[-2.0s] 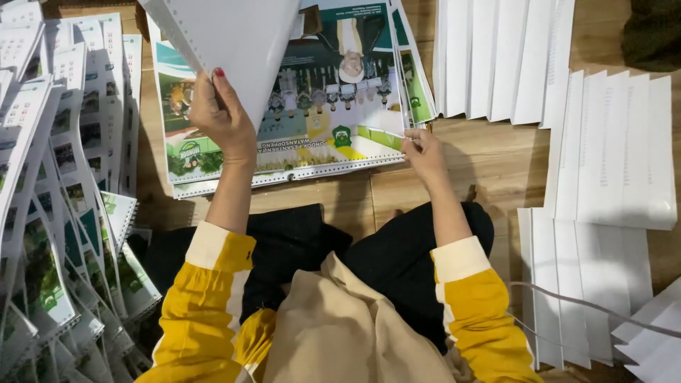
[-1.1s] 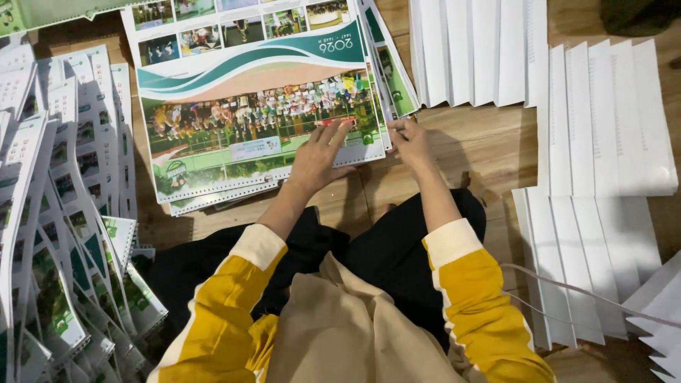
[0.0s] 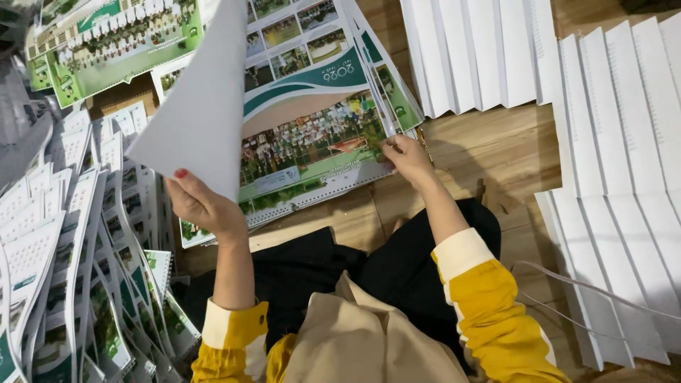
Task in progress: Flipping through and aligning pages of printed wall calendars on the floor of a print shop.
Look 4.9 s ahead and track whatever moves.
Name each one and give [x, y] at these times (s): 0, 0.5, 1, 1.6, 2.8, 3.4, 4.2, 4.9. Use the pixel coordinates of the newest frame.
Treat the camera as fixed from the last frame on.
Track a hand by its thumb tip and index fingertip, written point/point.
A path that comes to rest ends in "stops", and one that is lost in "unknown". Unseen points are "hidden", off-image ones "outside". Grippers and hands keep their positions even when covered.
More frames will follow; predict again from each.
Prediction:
2026 wall calendar with green and teal photo pages: [208, 90] [296, 128] [296, 125] [290, 120] [265, 125] [257, 120] [241, 105] [239, 101]
left hand: [180, 170]/[193, 162] [392, 278]/[397, 245] [207, 249]/[192, 247] [207, 264]/[199, 248] [217, 230]/[211, 222] [175, 243]/[191, 228] [207, 246]/[207, 248] [204, 244]/[208, 243]
right hand: [384, 146]/[383, 143] [383, 144]/[387, 139] [390, 145]/[394, 135] [420, 144]/[418, 128] [388, 132]/[389, 116] [376, 142]/[385, 123] [445, 96]/[445, 100] [420, 93]/[431, 85]

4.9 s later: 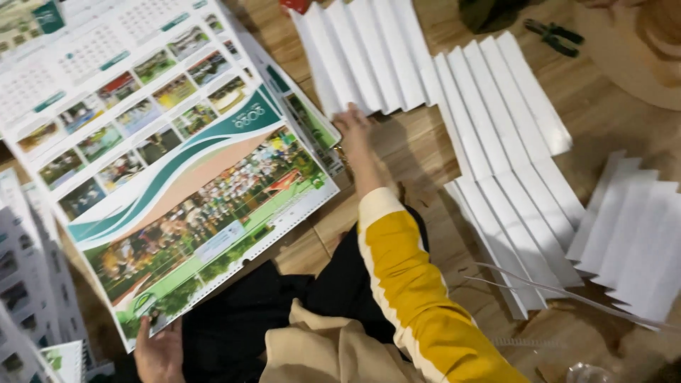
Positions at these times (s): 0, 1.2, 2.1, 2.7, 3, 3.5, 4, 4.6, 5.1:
2026 wall calendar with green and teal photo pages: [154, 149] [157, 151] [153, 137] [160, 185] stops
white wire binding coil: hidden hidden hidden [361, 113] [370, 102] [376, 106] [350, 172] [320, 230] [316, 221]
accordion-folded white paper: [367, 53] [348, 73] [353, 72] [342, 90] [352, 90] stops
left hand: [144, 317]/[147, 314] [151, 315]/[151, 319] [252, 264]/[257, 264] [276, 265]/[284, 258] [286, 278]/[293, 271] [288, 272]/[294, 268] [285, 260]/[290, 251] [307, 250]/[308, 237] [296, 253]/[287, 242]
right hand: [341, 113]/[348, 105] [392, 121]/[381, 118] [398, 100]/[399, 100] [387, 96]/[383, 94] [409, 114]/[405, 111] [370, 144]/[379, 145] [351, 147]/[342, 144] [332, 198]/[324, 194] [343, 195]/[350, 186]

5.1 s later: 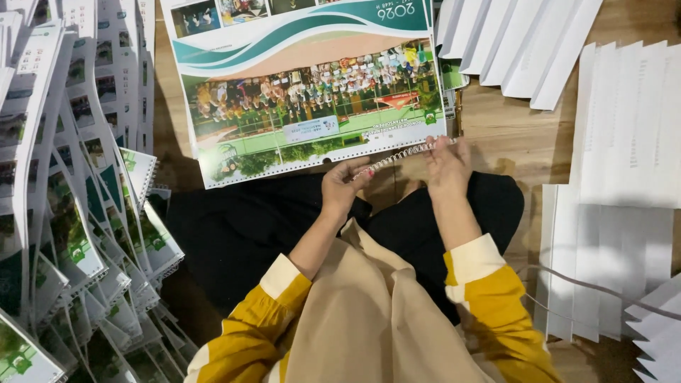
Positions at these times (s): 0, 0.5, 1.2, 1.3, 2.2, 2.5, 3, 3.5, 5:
2026 wall calendar with green and teal photo pages: [305, 53] [305, 53] [297, 58] [296, 57] [297, 34] [304, 20] [304, 32] [325, 59] outside
white wire binding coil: [406, 152] [390, 157] [393, 174] [529, 150] stops
left hand: [372, 173]/[366, 159] [353, 165]/[340, 166] [336, 162]/[335, 169] [325, 163]/[326, 168] [165, 155]/[160, 149] [204, 158]/[198, 148] [197, 157]/[194, 155] [198, 155]/[186, 157] [130, 35]/[68, 3]
right hand: [441, 139]/[452, 134] [432, 139]/[435, 144] [460, 139]/[458, 129] [451, 125]/[453, 117] [479, 108]/[479, 109] [535, 97]/[551, 95] [433, 110]/[457, 99] [454, 98]/[453, 114] [471, 23]/[475, 43]

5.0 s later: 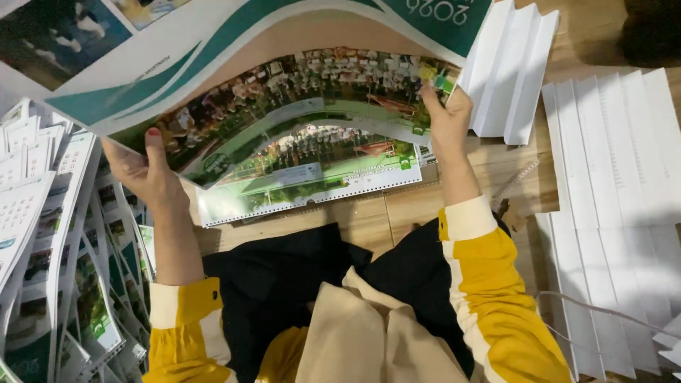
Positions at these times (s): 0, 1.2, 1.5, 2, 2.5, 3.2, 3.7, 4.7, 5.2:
2026 wall calendar with green and teal photo pages: [271, 48] [290, 107] [292, 112] [290, 116] [291, 118] [289, 117] [289, 117] [293, 117] [285, 127]
white wire binding coil: [516, 179] [516, 179] [516, 179] [516, 179] [516, 179] [540, 149] [388, 199] [393, 204] [376, 212]
left hand: [149, 131]/[104, 116] [214, 182]/[196, 173] [251, 198]/[253, 200] [317, 207]/[322, 209] [319, 206]/[323, 211] [359, 229]/[364, 226] [349, 206]/[354, 207] [333, 201]/[331, 209] [319, 216]/[318, 223]
right hand: [425, 86]/[431, 101] [401, 140]/[412, 125] [423, 154]/[424, 142] [425, 171]/[422, 162] [428, 168]/[427, 166] [536, 141]/[537, 152] [402, 193]/[398, 187] [413, 195]/[413, 191] [393, 208]/[391, 205]

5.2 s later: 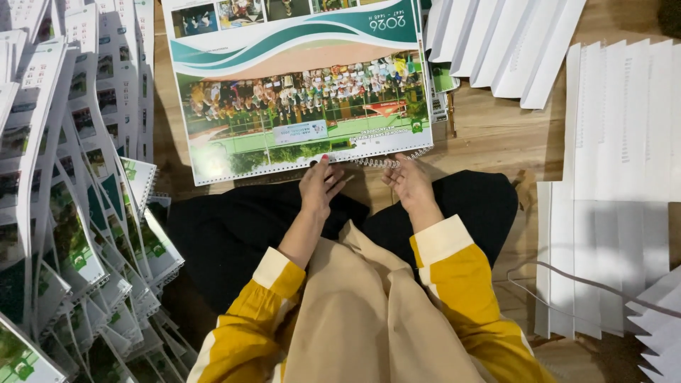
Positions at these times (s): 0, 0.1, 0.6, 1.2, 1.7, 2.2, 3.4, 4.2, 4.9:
left hand: [327, 156]/[322, 166] [331, 155]/[333, 164] [346, 158]/[344, 170] [349, 158]/[348, 169] [343, 157]/[342, 168] [343, 156]/[344, 167] [343, 158]/[334, 166] [345, 158]/[322, 164] [342, 161]/[332, 172]
right hand: [401, 160]/[398, 157] [403, 158]/[400, 155] [398, 154]/[399, 159] [408, 149]/[410, 155] stops

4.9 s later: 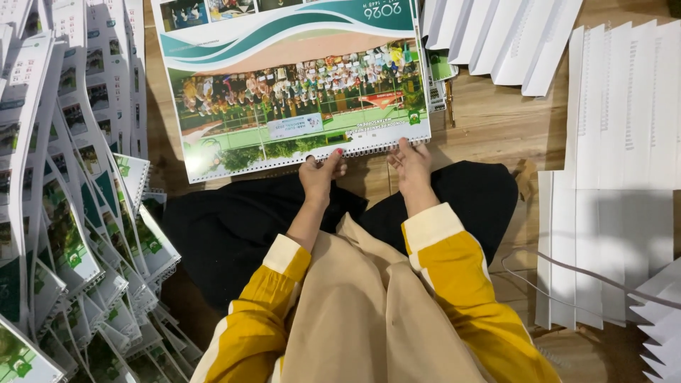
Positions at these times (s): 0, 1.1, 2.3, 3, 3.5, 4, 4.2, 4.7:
2026 wall calendar with green and teal photo pages: [291, 48] [288, 47] [285, 41] [248, 37] [230, 17] [295, 24] [303, 40] [314, 43]
white wire binding coil: [376, 148] [372, 147] [369, 143] [301, 47] [245, 18] [397, 117] [400, 135] [412, 126]
left hand: [338, 153]/[328, 165] [340, 151]/[332, 160] [315, 142]/[310, 152] [267, 101]/[276, 93] [249, 88]/[264, 68] [339, 124]/[341, 135] [353, 139]/[350, 151] [278, 165]/[280, 175]
right hand: [401, 140]/[406, 142] [392, 140]/[395, 143] [404, 129]/[401, 130] [340, 189]/[345, 175] [343, 192]/[347, 179] [437, 123]/[406, 122] [421, 122]/[410, 132] [421, 117]/[433, 119]

